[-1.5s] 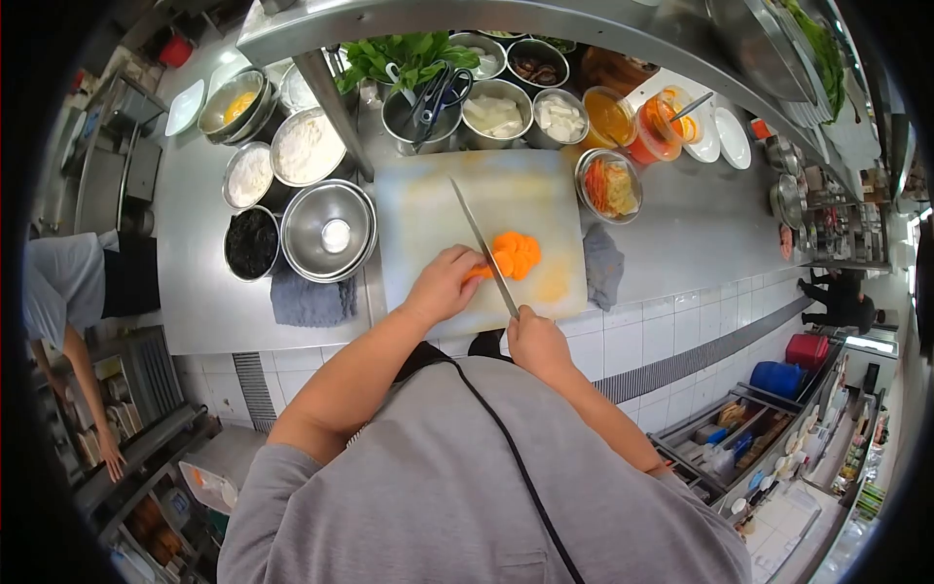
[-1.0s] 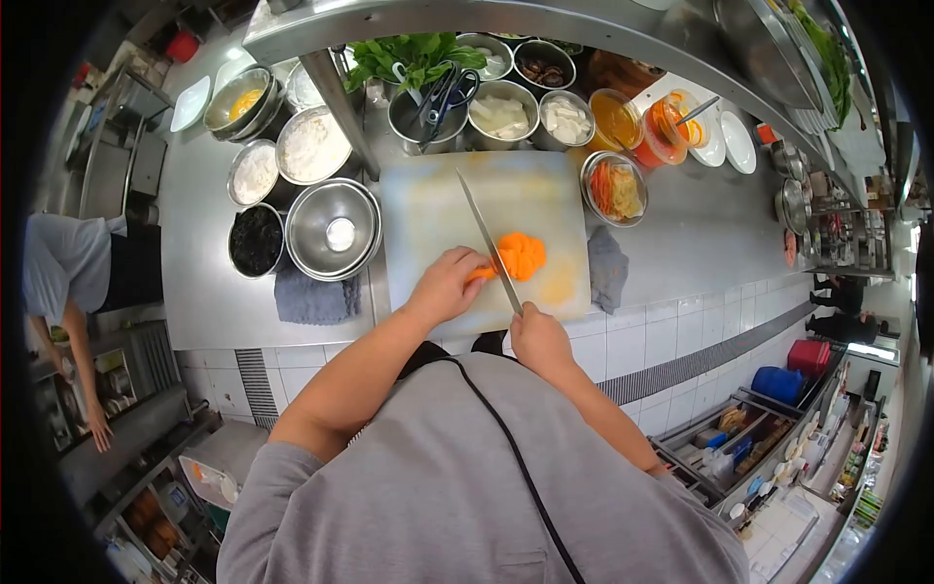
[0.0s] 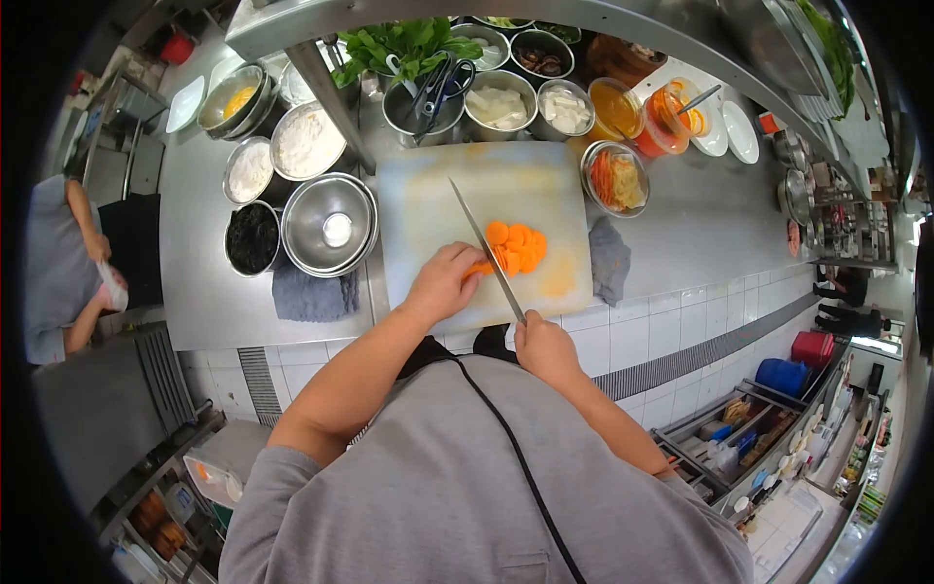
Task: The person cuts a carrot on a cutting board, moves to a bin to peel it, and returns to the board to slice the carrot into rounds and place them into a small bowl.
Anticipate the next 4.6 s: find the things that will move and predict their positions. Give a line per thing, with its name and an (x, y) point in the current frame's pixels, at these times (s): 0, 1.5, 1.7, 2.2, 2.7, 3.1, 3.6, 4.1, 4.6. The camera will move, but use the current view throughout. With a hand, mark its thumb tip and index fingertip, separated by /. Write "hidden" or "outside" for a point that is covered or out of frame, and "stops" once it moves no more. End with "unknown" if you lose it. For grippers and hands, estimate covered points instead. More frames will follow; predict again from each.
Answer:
right hand: (519, 322)/(529, 326) (513, 309)/(521, 312) (516, 318)/(526, 320) (517, 302)/(524, 304) (520, 319)/(530, 324) (521, 329)/(530, 332) (513, 333)/(522, 336) stops

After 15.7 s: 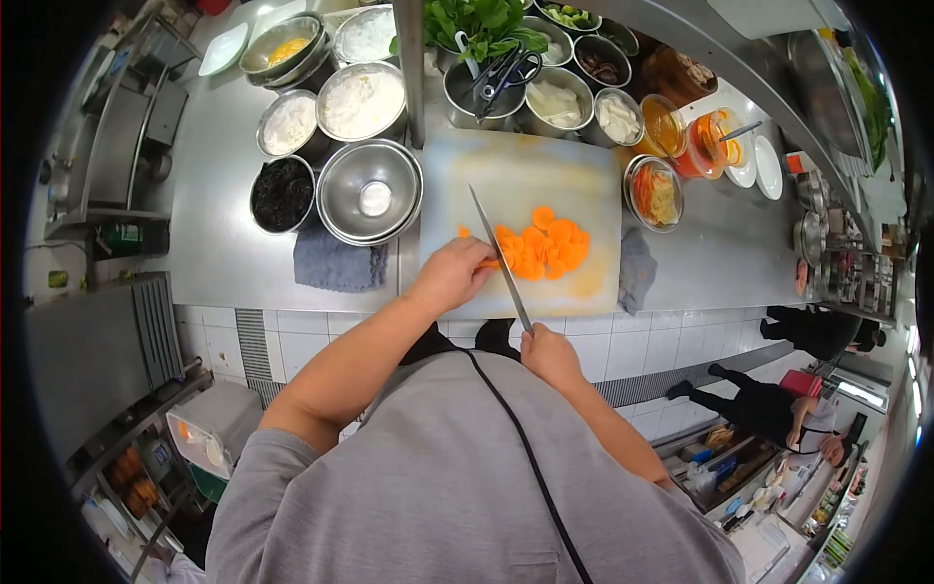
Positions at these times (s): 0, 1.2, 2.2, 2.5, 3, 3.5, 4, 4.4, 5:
kitchen knife with yellow handle: (506, 272) (504, 270) (504, 272) (502, 267) (499, 270) (534, 272) (569, 242) (598, 215) (618, 226)
carrot piece: (490, 263) (488, 263) (488, 264) (487, 264) (486, 264) (374, 286) hidden hidden hidden
left hand: (488, 265)/(490, 252) (487, 266)/(490, 252) (482, 266)/(488, 253) (484, 266)/(487, 254) (485, 264)/(486, 251) (376, 296)/(364, 272) (181, 445)/(190, 442) (309, 328)/(306, 320) (538, 270)/(511, 218)
right hand: (523, 332)/(533, 336) (521, 327)/(532, 335) (522, 334)/(533, 340) (520, 327)/(531, 334) (513, 327)/(524, 334) (547, 327)/(557, 330) (574, 283)/(584, 279) (609, 262)/(625, 258) (672, 210)/(676, 208)

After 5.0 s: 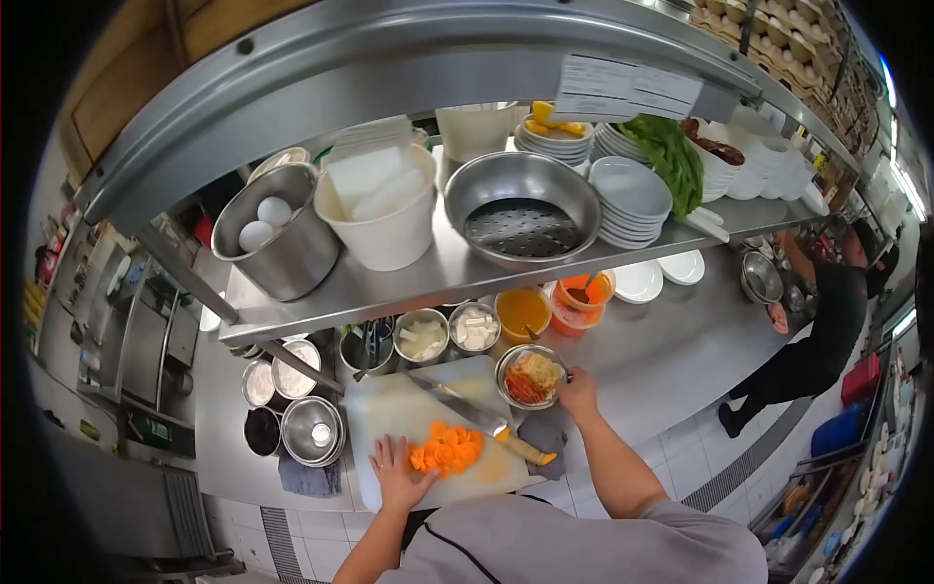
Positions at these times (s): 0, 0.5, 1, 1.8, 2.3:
pile of carrot slices: (447, 450) (449, 448) (454, 447) (445, 450) (520, 402)
small steel bowl of shredded vegetables: (531, 377) (537, 389) (593, 379) stops
left hand: (435, 469)/(402, 437) (459, 468)/(434, 436) (459, 464)/(441, 431) (446, 452)/(442, 433) (517, 412)/(517, 382)
right hand: (559, 376)/(567, 370) (568, 389)/(565, 381) (612, 389)/(612, 385) (453, 453)/(451, 431) (522, 413)/(522, 387)

